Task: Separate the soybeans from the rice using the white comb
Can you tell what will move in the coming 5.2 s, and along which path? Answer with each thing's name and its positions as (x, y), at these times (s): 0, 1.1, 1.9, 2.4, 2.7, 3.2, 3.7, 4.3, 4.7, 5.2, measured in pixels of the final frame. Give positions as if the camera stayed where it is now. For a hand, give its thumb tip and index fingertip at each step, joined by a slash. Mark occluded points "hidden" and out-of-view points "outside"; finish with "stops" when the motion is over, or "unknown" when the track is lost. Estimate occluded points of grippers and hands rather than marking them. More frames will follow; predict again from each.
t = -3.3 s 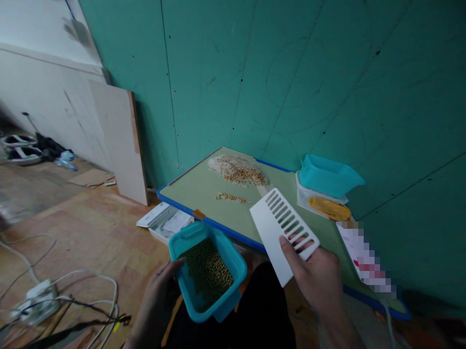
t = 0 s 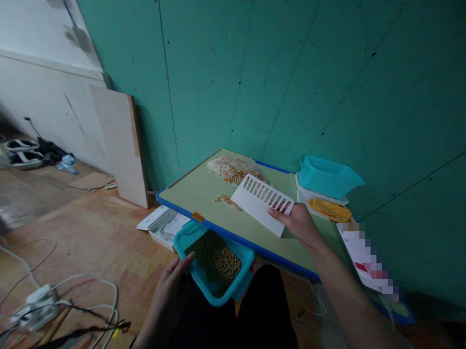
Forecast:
white slotted comb: (262, 205) (258, 207) (251, 209) (248, 210) (247, 211) (245, 215) (257, 223) (257, 217) (243, 216) (259, 216)
teal container with beans: (214, 262) (215, 262) (215, 263) (215, 264) (216, 263) (215, 264) (216, 265) (213, 262) (205, 257) (214, 266)
small cluster of soybeans: (228, 202) (227, 207) (224, 214) (222, 218) (222, 220) (223, 226) (224, 227) (221, 200) stops
left hand: (197, 254)/(198, 249) (197, 252)/(199, 251) (195, 253)/(198, 255) (196, 253)/(199, 250) (197, 253)/(198, 253) (196, 253)/(199, 251) (195, 254)/(198, 256) (191, 251)/(193, 253) (185, 249)/(185, 252) (194, 253)/(195, 254)
right hand: (268, 210)/(267, 210) (265, 213)/(264, 213) (258, 216)/(256, 214) (256, 216)/(254, 212) (256, 217)/(253, 213) (254, 222)/(252, 220) (266, 230)/(263, 230) (263, 225)/(261, 227) (249, 222)/(249, 228) (264, 226)/(260, 226)

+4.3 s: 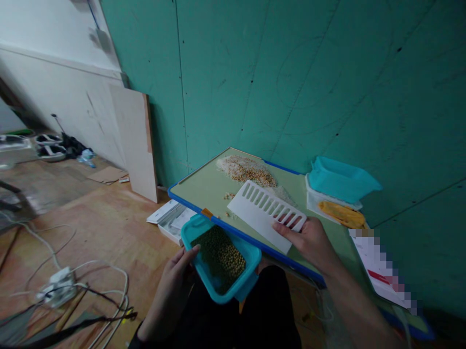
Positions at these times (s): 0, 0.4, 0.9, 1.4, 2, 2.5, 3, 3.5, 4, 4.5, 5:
white slotted comb: (267, 216) (252, 215) (269, 216) (236, 229) (290, 233) (276, 208) (264, 207) (260, 208) stops
small cluster of soybeans: (229, 196) (229, 196) (229, 196) (229, 196) (229, 196) (229, 196) (232, 199) (230, 203) (230, 209) (230, 213) (236, 205)
left hand: (201, 246)/(202, 248) (194, 243)/(194, 246) (203, 248)/(204, 249) (203, 250)/(205, 254) (203, 251)/(205, 258) (204, 251)/(206, 252) (202, 250)/(207, 248) (198, 248)/(197, 254) (197, 247)/(198, 251) (198, 247)/(197, 254) (199, 247)/(199, 250)
right hand: (272, 224)/(270, 226) (258, 221)/(257, 226) (273, 225)/(269, 225) (257, 241)/(243, 234) (301, 246)/(288, 241) (283, 216)/(285, 225) (271, 215)/(272, 223) (267, 218)/(266, 224) (266, 220)/(263, 224) (265, 219)/(262, 222) (263, 218)/(261, 220)

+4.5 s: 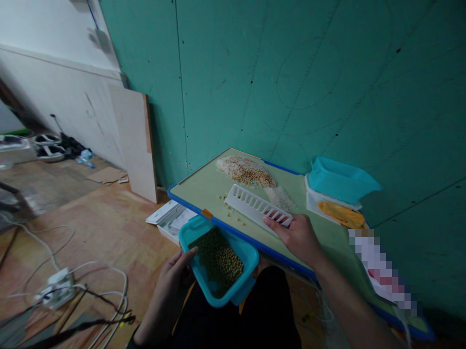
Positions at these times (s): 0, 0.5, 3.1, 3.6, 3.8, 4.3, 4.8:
white slotted comb: (258, 209) (257, 209) (322, 186) (240, 187) (239, 187) (232, 190) (226, 207)
teal container with beans: (219, 260) (219, 261) hidden (200, 251) (199, 248) (200, 246) (203, 247)
small cluster of soybeans: (231, 213) (237, 205) (237, 205) (224, 198) (222, 197) (219, 203) (207, 217)
right hand: (266, 219)/(263, 222) (264, 218)/(261, 221) (334, 196)/(330, 190) (245, 192)/(246, 195) (245, 192)/(246, 193) (238, 194)/(239, 196) (232, 212)/(230, 214)

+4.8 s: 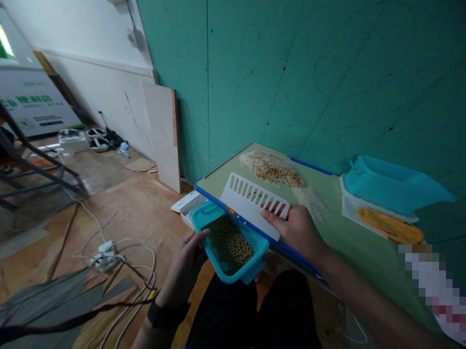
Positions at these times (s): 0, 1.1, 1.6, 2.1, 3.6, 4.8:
white slotted comb: (254, 205) (270, 184) (263, 186) (258, 194) (282, 188) (264, 190)
small cluster of soybeans: (236, 214) (254, 195) (249, 199) hidden (259, 195) (251, 205)
left hand: (209, 230)/(210, 235) (213, 233)/(213, 240) (214, 235)/(212, 237) (208, 229)/(201, 242) unknown
right hand: (261, 211)/(258, 213) (275, 187)/(276, 187) (268, 190)/(270, 188) (265, 198)/(264, 199) (287, 191)/(288, 189) (272, 192)/(270, 187)

